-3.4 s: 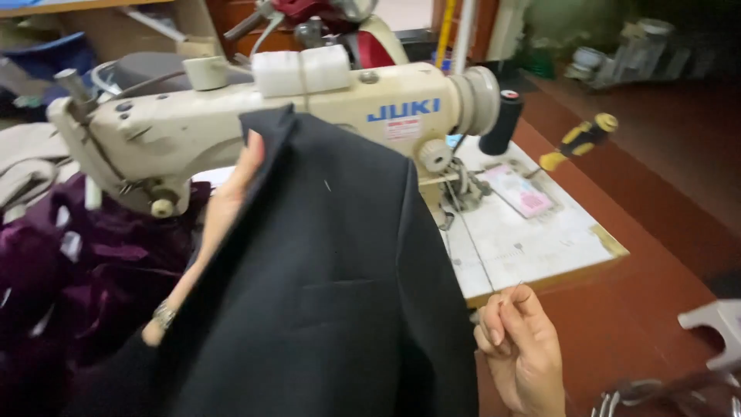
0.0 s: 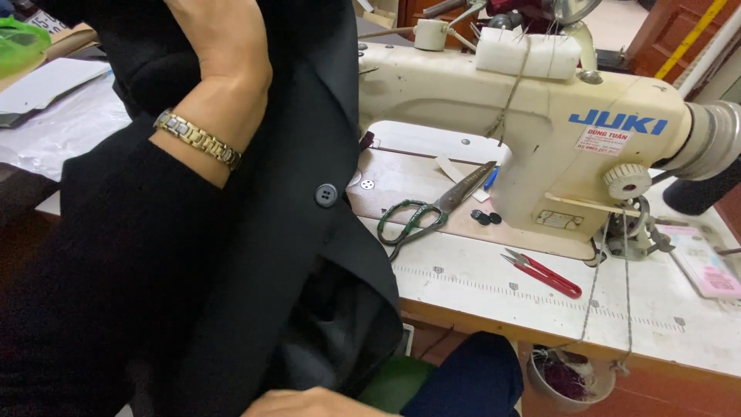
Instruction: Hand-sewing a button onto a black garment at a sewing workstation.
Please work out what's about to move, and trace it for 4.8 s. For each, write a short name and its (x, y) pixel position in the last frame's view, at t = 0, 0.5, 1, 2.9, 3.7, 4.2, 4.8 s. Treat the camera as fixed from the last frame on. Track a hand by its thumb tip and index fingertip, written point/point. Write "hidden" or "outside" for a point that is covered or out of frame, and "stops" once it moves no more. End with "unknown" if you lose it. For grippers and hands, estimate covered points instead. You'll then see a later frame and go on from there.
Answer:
black suit jacket: (278, 232) (298, 229) (308, 248) (323, 191) (320, 208) (334, 220) (338, 232)
right hand: outside (477, 306)/(478, 315) (473, 285)/(472, 294) (407, 263)/(403, 269) (421, 257)/(420, 262) (438, 245)/(434, 250) (447, 256)/(446, 262)

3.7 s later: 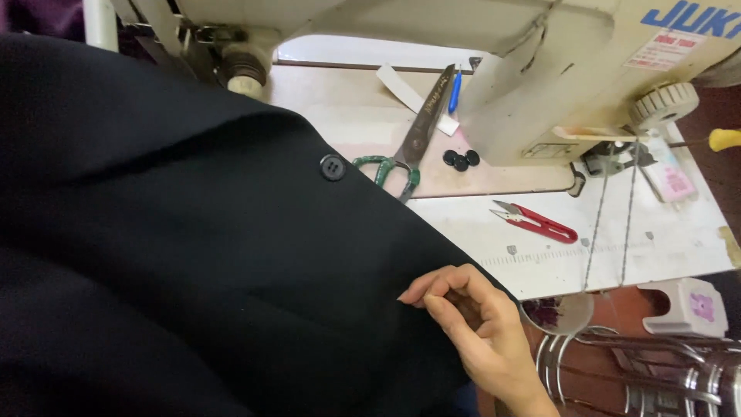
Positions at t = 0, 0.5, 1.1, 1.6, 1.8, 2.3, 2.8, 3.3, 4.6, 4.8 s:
black suit jacket: (232, 261) (270, 279) (284, 296) (288, 297) (288, 294) (283, 301) (292, 298) (300, 292) stops
hand-sewing needle with black thread: hidden hidden hidden hidden hidden hidden hidden (476, 262) (420, 252) (454, 230)
right hand: (432, 296)/(430, 303) (459, 278)/(454, 287) (467, 283)/(465, 289) (490, 288)/(485, 294) (492, 284)/(488, 292) (492, 287)/(490, 294) (485, 280)/(483, 288) (485, 267)/(479, 275) (436, 265)/(433, 275) (461, 245)/(464, 255)

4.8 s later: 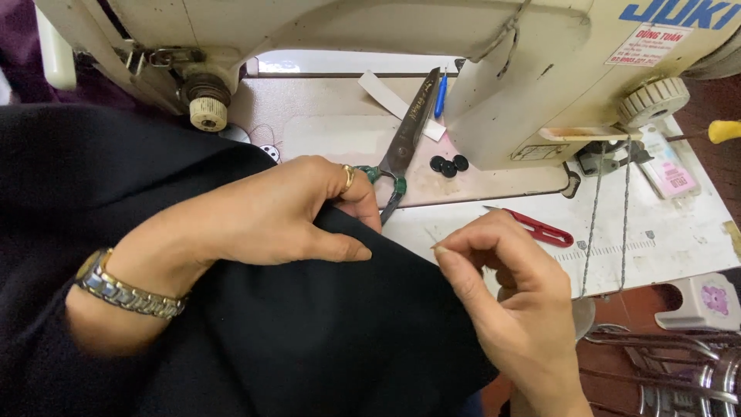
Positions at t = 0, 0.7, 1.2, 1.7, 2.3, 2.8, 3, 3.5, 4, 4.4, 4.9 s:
black suit jacket: (278, 307) (284, 342) (283, 341) (276, 338) (281, 335) (289, 314) (284, 305) (278, 307) stops
hand-sewing needle with black thread: (433, 237) (422, 280) (390, 248) (377, 251) (392, 235) (402, 219) (397, 207) (392, 205) (394, 207) (380, 228) (375, 230)
left hand: (368, 259)/(374, 239) (371, 262)/(330, 285) (364, 249)/(327, 277) (359, 241)/(319, 276) (361, 230)/(319, 264) (372, 251)/(372, 238) (369, 241)/(371, 237) (367, 233)/(367, 245) (362, 231)/(348, 251) stops
right hand: (441, 253)/(444, 263) (432, 274)/(431, 278) (408, 253)/(392, 242) (395, 256)/(388, 251) (401, 234)/(401, 241) (411, 218)/(410, 223) (413, 212)/(411, 218) (421, 204)/(400, 203) (420, 207)/(413, 203) (416, 208)/(400, 219) (423, 198)/(400, 223)

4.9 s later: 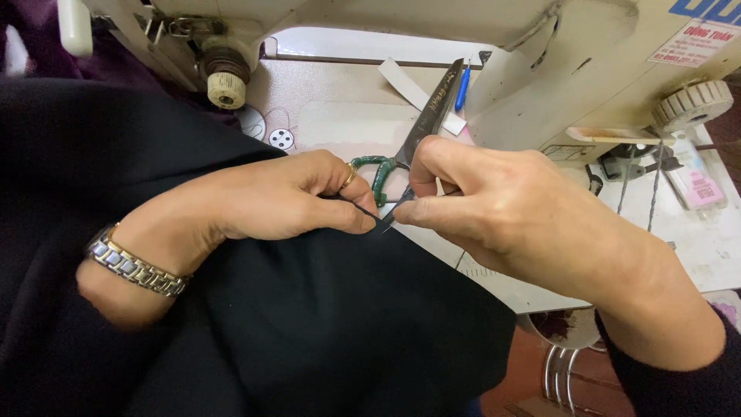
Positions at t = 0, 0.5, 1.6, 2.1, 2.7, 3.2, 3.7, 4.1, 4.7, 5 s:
black suit jacket: (284, 295) (284, 296) (284, 298) (286, 297) (287, 294) (298, 286) (290, 291) (285, 298) (280, 300) (278, 302)
hand-sewing needle with black thread: (389, 226) (390, 225) (388, 227) (387, 226) (413, 203) (726, 112) (453, 216) (405, 238) (384, 256) (376, 254)
left hand: (375, 225)/(356, 242) (373, 224)/(366, 242) (374, 231)/(371, 242) (374, 231)/(374, 241) (374, 223)/(361, 238) (375, 222)/(372, 239) (377, 222)/(367, 242) (378, 228)/(378, 243) (378, 224)/(366, 238) (373, 225)/(370, 237)
right hand: (441, 195)/(416, 219) (446, 191)/(421, 218) (433, 200)/(411, 217) (430, 197)/(418, 218) (435, 202)/(423, 201) (737, 123)/outside (471, 223)/(465, 216) (423, 254)/(418, 252) (378, 280)/(369, 277) (370, 277)/(364, 275)

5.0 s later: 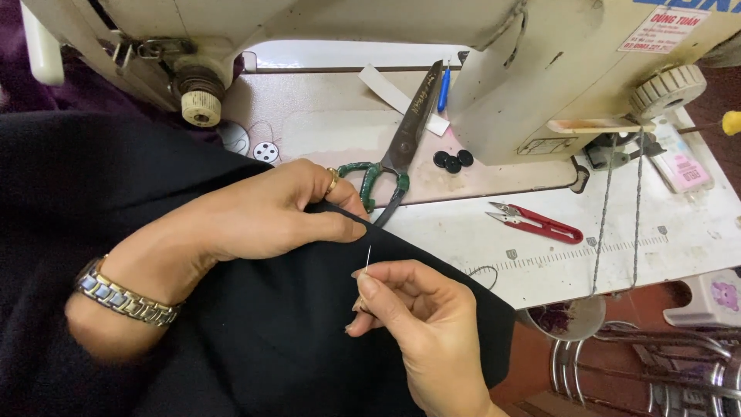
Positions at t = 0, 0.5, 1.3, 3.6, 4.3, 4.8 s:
black suit jacket: (272, 313) (271, 314) (278, 318) (187, 293) (170, 280) (158, 289)
left hand: (363, 229)/(361, 241) (361, 233)/(360, 243) (375, 232)/(358, 246) (202, 165)/(208, 168) (189, 154)/(178, 161) (181, 155)/(163, 158)

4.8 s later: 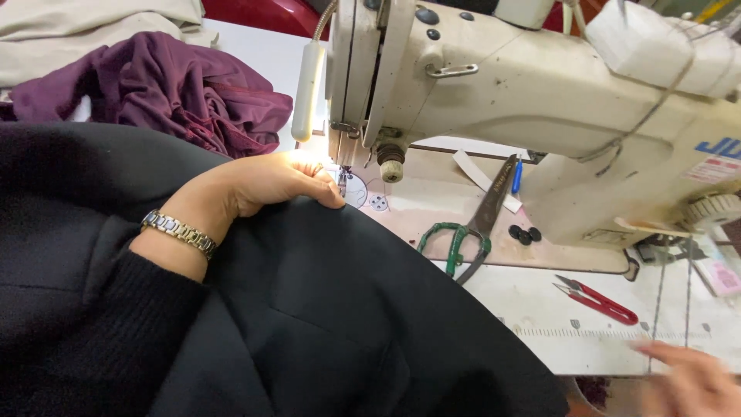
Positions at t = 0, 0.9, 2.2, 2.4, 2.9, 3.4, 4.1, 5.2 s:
black suit jacket: (295, 301) (280, 242) (306, 293) (307, 288) (323, 289) (312, 275) (308, 274) (258, 263)
hand-sewing needle with black thread: hidden outside hidden hidden (501, 301) (477, 247) (377, 276) (303, 210)
left hand: (341, 203)/(331, 203) (286, 99)/(304, 115) (334, 180)/(322, 190) (362, 203)/(331, 215) (346, 192)/(296, 177) (309, 174)/(269, 192) (309, 177)/(283, 199) (299, 171)/(242, 168)

